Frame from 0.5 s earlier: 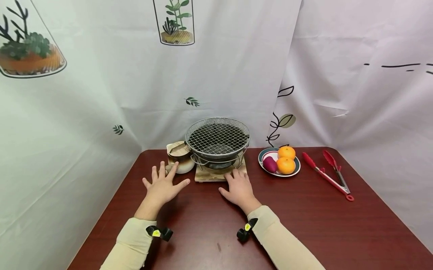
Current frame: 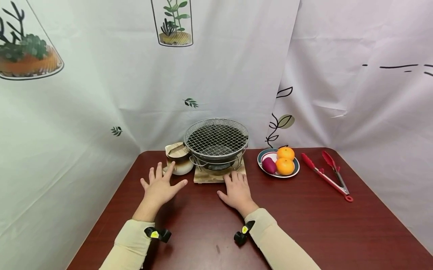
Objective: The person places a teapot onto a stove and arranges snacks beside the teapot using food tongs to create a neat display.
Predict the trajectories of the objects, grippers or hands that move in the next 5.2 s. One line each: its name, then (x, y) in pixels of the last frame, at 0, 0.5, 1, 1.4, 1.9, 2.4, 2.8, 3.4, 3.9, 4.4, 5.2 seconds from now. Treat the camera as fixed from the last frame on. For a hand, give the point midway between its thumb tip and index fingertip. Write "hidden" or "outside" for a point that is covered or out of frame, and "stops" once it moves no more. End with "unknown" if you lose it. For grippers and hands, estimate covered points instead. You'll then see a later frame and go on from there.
left hand: (175, 172) (168, 164) (166, 164) (165, 166) (167, 169) stops

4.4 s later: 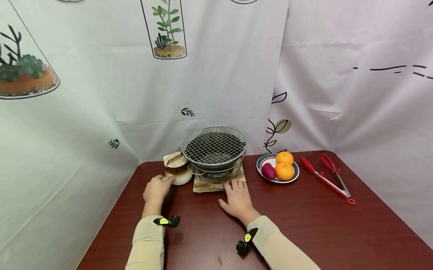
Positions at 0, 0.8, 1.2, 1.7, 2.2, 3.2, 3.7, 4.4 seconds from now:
brown and cream ceramic teapot: (179, 169) (178, 168) (178, 169) (177, 168) (172, 166) (161, 155) (158, 145) (161, 133)
left hand: (165, 180) (165, 180) (166, 179) (163, 180) (158, 179) (146, 167) (141, 156) (142, 142)

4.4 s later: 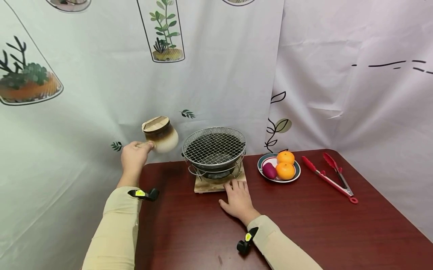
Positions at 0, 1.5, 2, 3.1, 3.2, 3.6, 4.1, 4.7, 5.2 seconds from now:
brown and cream ceramic teapot: (161, 134) (178, 122) (186, 120) (204, 118) (205, 118) (208, 121) (210, 122) stops
left hand: (143, 144) (162, 131) (170, 128) (189, 125) (190, 124) (193, 126) (196, 129) stops

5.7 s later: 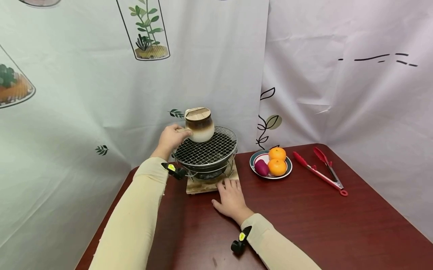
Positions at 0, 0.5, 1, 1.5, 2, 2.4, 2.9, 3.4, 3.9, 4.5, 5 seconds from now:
left hand: (183, 132) (182, 131) (181, 129) (180, 127) (180, 126) (176, 119) (174, 121) (176, 126) (178, 141) (185, 160) (188, 169)

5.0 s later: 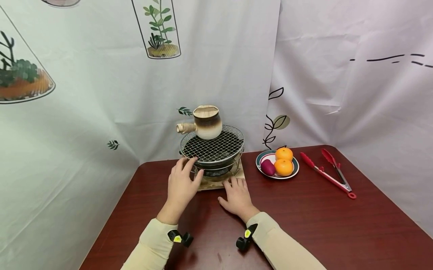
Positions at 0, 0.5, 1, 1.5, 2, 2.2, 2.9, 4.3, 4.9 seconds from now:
left hand: (196, 165) (195, 170) (198, 178) (204, 187) (205, 189) (206, 189) (212, 189) (215, 194) (215, 193)
right hand: (218, 192) (219, 192) (219, 192) (219, 193) (219, 192) (219, 192) (228, 190) (233, 185) (258, 185)

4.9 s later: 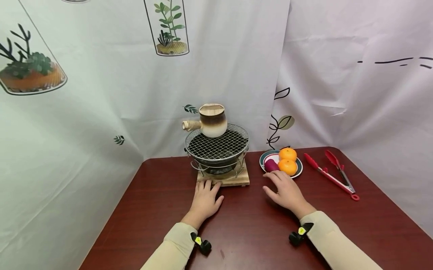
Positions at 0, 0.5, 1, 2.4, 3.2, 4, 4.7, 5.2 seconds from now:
red and steel food tongs: (335, 174) (335, 174) (335, 174) (332, 170) (340, 168) (337, 161) (327, 160) (323, 172)
right hand: (262, 184) (294, 181) (323, 176) (338, 173) (348, 168) (344, 160) (334, 158) (329, 170)

